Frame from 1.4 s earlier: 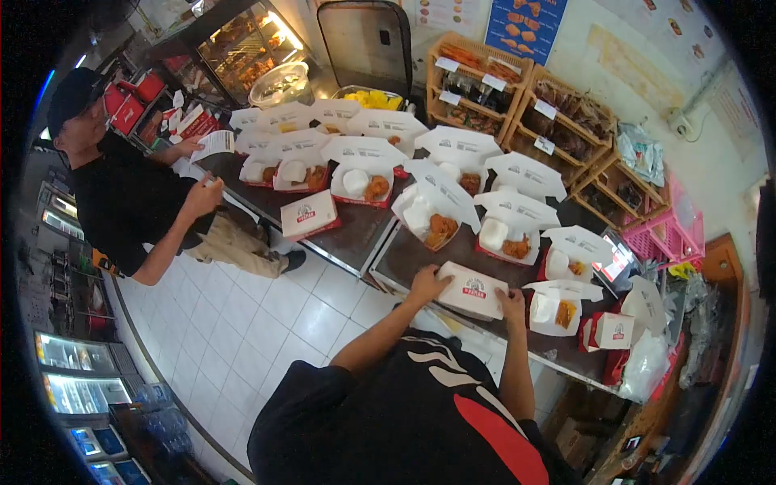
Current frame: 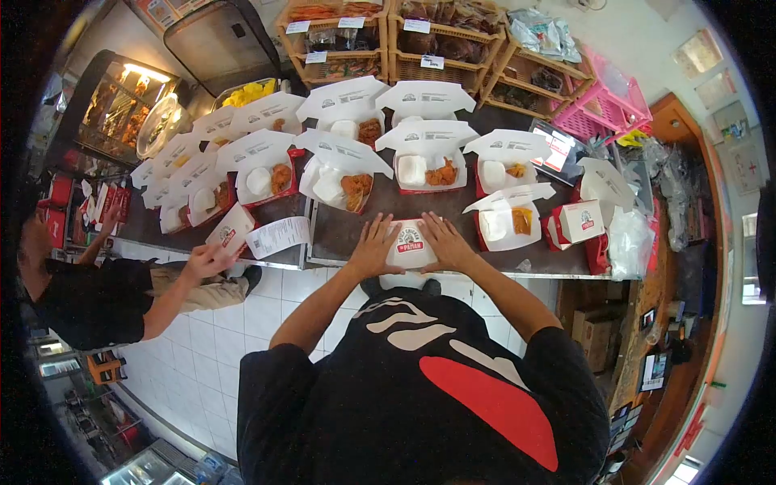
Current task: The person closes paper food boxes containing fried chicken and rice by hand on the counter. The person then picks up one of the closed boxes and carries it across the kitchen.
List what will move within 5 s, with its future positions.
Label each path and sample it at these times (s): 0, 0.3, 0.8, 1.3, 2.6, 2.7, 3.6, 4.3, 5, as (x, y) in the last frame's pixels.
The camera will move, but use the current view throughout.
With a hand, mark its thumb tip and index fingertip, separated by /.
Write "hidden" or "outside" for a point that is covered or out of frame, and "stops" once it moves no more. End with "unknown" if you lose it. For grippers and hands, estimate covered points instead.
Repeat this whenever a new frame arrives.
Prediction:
white and red paper box of chicken and rice: (410, 244) (410, 240) (409, 237) (411, 233) (421, 230) (424, 230) (427, 229) (424, 229) (421, 229)
left hand: (401, 267)/(399, 224) (395, 265)/(405, 230) (389, 263)/(400, 243) (383, 253)/(392, 238) (412, 256)/(418, 246) (417, 256)/(423, 246) (423, 256)/(429, 244) (410, 258)/(424, 237) (409, 257)/(425, 246)
right hand: (425, 268)/(422, 223) (427, 259)/(415, 230) (426, 266)/(419, 238) (429, 265)/(417, 241) (600, 270)/(617, 262) (598, 268)/(610, 262) (587, 267)/(583, 268) (431, 254)/(425, 255) (428, 256)/(434, 260)

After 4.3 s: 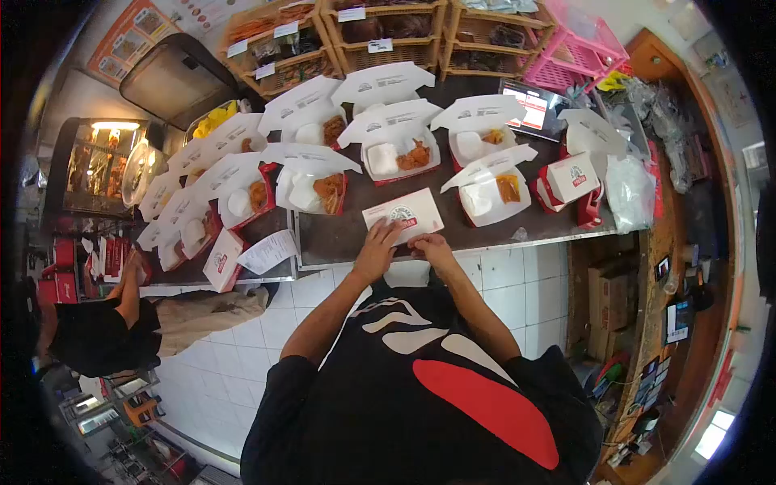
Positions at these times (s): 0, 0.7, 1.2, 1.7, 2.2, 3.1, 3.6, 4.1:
white and red paper box of chicken and rice: (312, 187) (312, 187) (313, 187) (312, 182) (393, 218) stops
left hand: (394, 249)/(402, 226) (392, 248)/(406, 235) (276, 192)/(272, 186) (272, 190)/(270, 191) (359, 241)/(351, 240) (373, 227)/(342, 210) (366, 225)/(347, 212) (363, 221)/(358, 220)
right hand: (414, 241)/(409, 243) (413, 243)/(421, 246) (346, 194)/(351, 193) (341, 187)/(349, 187) (438, 198)/(443, 203) (415, 222)/(433, 197) (421, 206)/(438, 196) (427, 204)/(439, 200)

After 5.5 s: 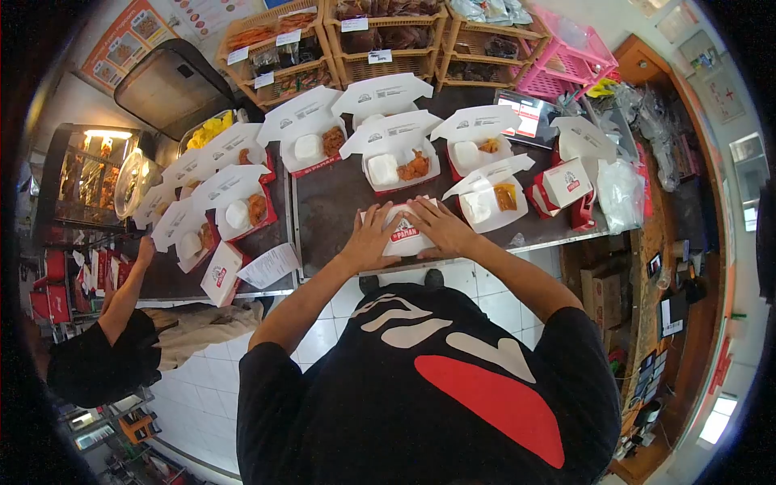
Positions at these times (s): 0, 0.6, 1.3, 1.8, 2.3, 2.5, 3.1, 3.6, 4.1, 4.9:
white and red paper box of chicken and rice: (404, 229) (404, 232) (403, 231) (403, 227) (403, 227) (407, 226) (406, 226) (407, 227) (406, 229) (319, 218)
white and red paper box of chicken and rice: (399, 164) (399, 164) (399, 164) (399, 164) (399, 164) (399, 164) (399, 164) (399, 164) (399, 164) (398, 183)
left hand: (398, 259)/(401, 214) (401, 269)/(404, 229) (392, 268)/(398, 238) (388, 262)/(399, 244) (395, 260)/(403, 242) (399, 262)/(407, 241) (403, 259)/(405, 237) (398, 258)/(416, 244) (379, 235)/(367, 224) (292, 228)/(278, 226)
right hand: (420, 254)/(407, 213) (427, 263)/(406, 231) (430, 258)/(419, 229) (562, 215)/(567, 211) (601, 220)/(595, 220) (590, 231)/(586, 229) (451, 255)/(442, 255) (412, 256)/(412, 258) (447, 220)/(444, 216) (409, 222)/(408, 214)

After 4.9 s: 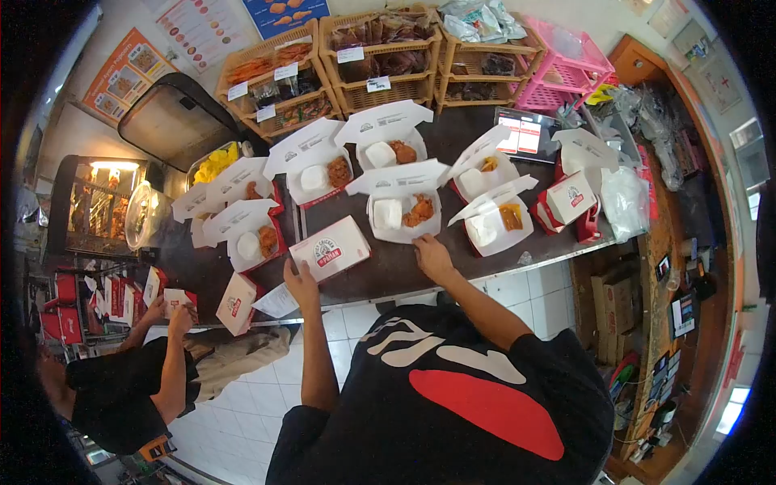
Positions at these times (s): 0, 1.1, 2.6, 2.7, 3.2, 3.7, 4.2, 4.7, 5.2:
white and red paper box of chicken and rice: (404, 211) (428, 256) (425, 270) (426, 269) (427, 268) stops
left hand: (303, 261)/(290, 259) (409, 276)/(414, 264) (405, 272)/(385, 263) (405, 271)/(388, 264) (399, 268)/(391, 270) (403, 270)/(393, 269) (405, 267)/(388, 254) (425, 298)/(429, 259) (421, 295)/(429, 268)
right hand: (417, 249)/(415, 241) (470, 201)/(476, 186) (442, 262)/(462, 252) (444, 262)/(465, 252) (444, 260)/(465, 250) (450, 253)/(460, 250) (456, 253)/(461, 242) (448, 290)/(435, 254) (452, 285)/(444, 261)

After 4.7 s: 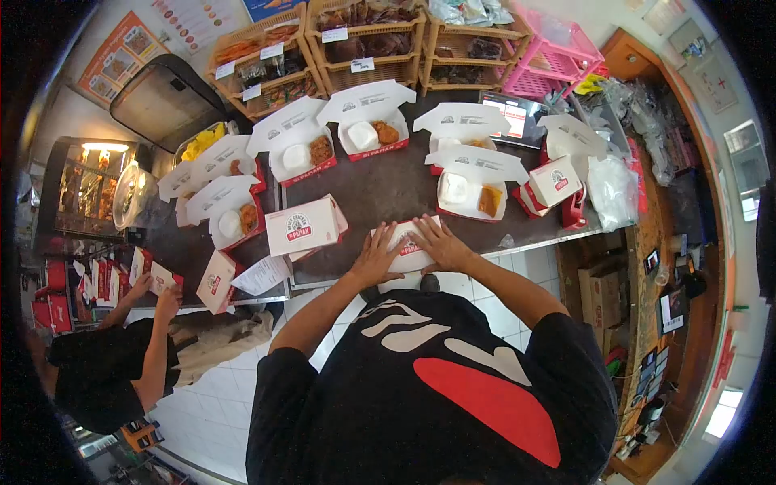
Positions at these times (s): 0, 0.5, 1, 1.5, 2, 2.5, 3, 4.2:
white and red paper box of chicken and rice: (407, 245) (410, 241) (420, 242) (423, 239) (416, 237) (410, 238) (391, 235) hidden
white and red paper box of chicken and rice: (371, 130) (371, 130) (371, 130) (371, 130) (371, 130) (371, 130) (371, 130) (396, 183)
left hand: (402, 277)/(406, 236) (398, 274)/(406, 245) (399, 271)/(407, 247) (403, 270)/(410, 245) (410, 270)/(414, 244) (405, 266)/(417, 254) (391, 264)/(400, 251) (388, 225)/(380, 213)
right hand: (425, 269)/(412, 231) (429, 264)/(422, 239) (579, 217)/(581, 216) (586, 229)/(581, 226) (523, 237)/(515, 237) (422, 264)/(417, 270) (435, 209)/(443, 210) (427, 200)/(423, 196)

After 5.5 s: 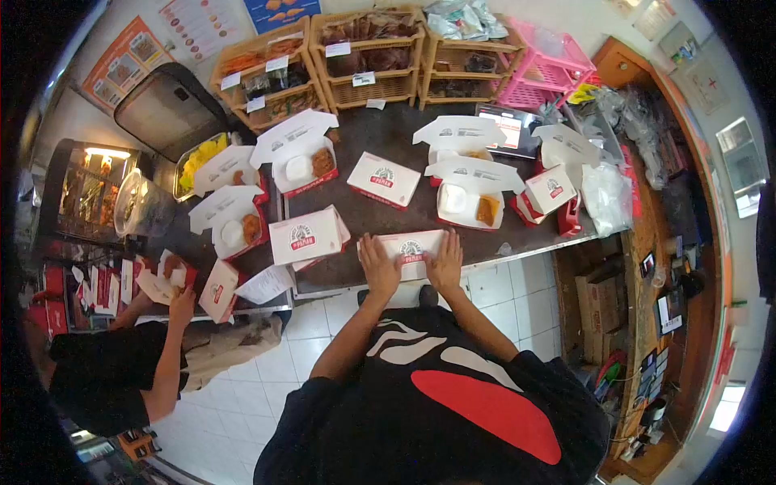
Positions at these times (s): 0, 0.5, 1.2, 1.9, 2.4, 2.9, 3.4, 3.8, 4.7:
left hand: (400, 257)/(375, 238) (383, 249)/(373, 246) (385, 255)/(369, 251) (402, 278)/(411, 250) (397, 281)/(407, 260) (392, 273)/(403, 255) (392, 279)/(400, 260) (398, 278)/(404, 259) (414, 276)/(421, 255)
right hand: (426, 253)/(448, 232) (428, 246)/(445, 246) (433, 248)/(443, 239) (425, 273)/(414, 244) (434, 277)/(421, 254) (433, 268)/(421, 252) (501, 246)/(508, 233) (575, 217)/(571, 221) (443, 262)/(435, 268)

